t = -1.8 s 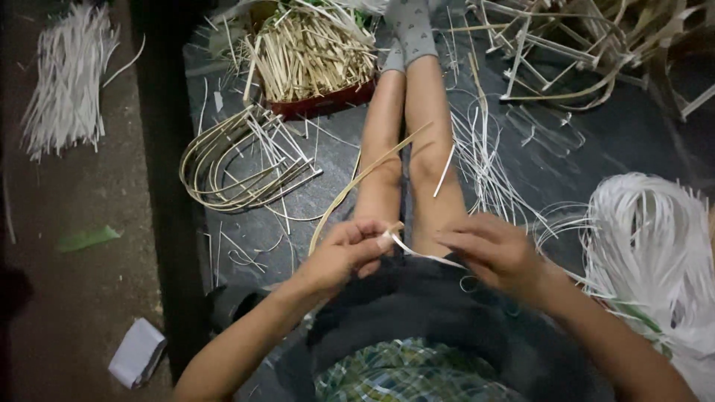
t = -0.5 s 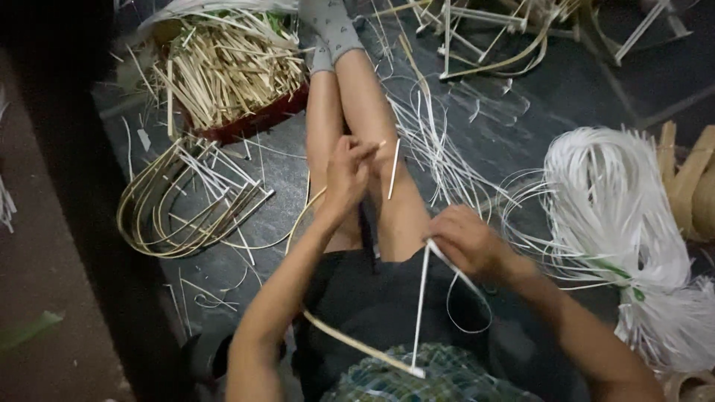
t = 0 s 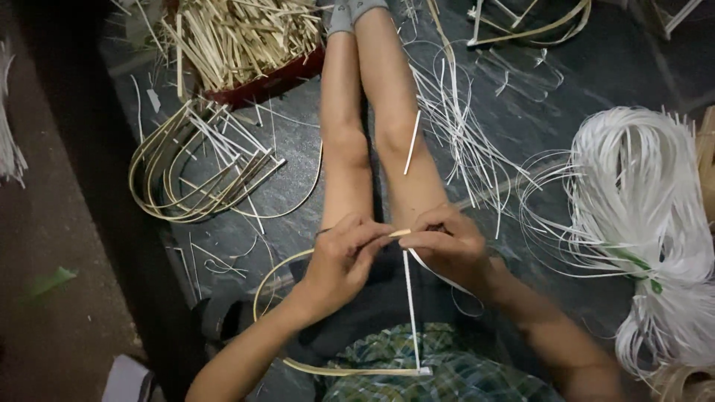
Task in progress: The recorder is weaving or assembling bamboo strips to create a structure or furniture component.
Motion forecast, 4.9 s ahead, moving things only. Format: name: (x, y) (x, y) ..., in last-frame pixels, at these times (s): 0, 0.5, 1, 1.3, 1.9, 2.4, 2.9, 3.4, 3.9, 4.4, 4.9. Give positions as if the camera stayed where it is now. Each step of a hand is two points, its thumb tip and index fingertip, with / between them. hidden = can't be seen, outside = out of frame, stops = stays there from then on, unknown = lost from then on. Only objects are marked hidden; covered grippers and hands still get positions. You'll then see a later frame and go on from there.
curved bamboo frame with white crossbar: (318, 307) (313, 324) (313, 326) (311, 330) (311, 330) (309, 333) (312, 334) (311, 336) (310, 334) (342, 324) (362, 336)
white plastic binding strip: (441, 277) (445, 275) (457, 222) (458, 244) (441, 280) (463, 262) (442, 219) (413, 310) (431, 290) (426, 220) (404, 238)
left hand: (379, 241)/(389, 228) (382, 255)/(396, 243) (411, 278)/(400, 258) (408, 282)/(398, 264) (413, 288)/(393, 255) (389, 281)/(394, 264) (385, 284)/(401, 260) (373, 294)/(395, 262) (376, 279)/(392, 256) (382, 232)/(393, 221) (389, 252)/(402, 243)
right hand: (406, 241)/(406, 240) (407, 246)/(408, 240) (395, 232)/(392, 231) (392, 242)/(391, 235) (399, 242)/(389, 234) (408, 239)/(415, 242) (480, 213)/(478, 223) (421, 325)/(418, 322) (432, 268)/(439, 277) (417, 240)/(412, 201) (402, 250)/(401, 236)

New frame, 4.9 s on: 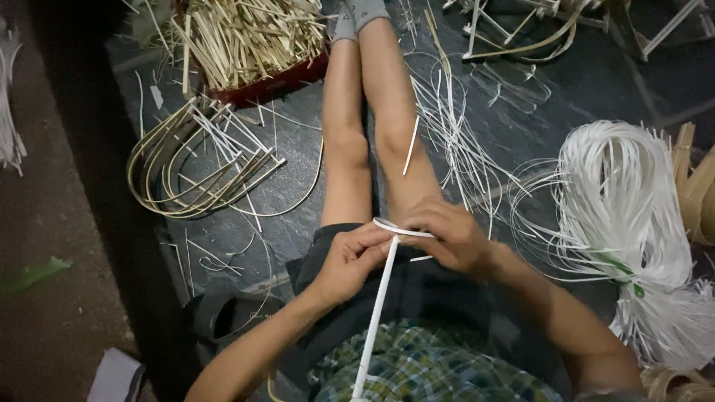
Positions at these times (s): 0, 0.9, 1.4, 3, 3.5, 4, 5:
curved bamboo frame with white crossbar: (363, 329) (375, 332) (372, 338) hidden hidden hidden (358, 301)
white plastic binding strip: (407, 232) (398, 261) (414, 237) hidden hidden (476, 260) (403, 219)
left hand: (391, 248)/(404, 240) (382, 251)/(396, 241) (387, 268)/(402, 263) unknown
right hand: (405, 244)/(404, 230) (410, 268)/(404, 263) (417, 238)/(417, 251) unknown

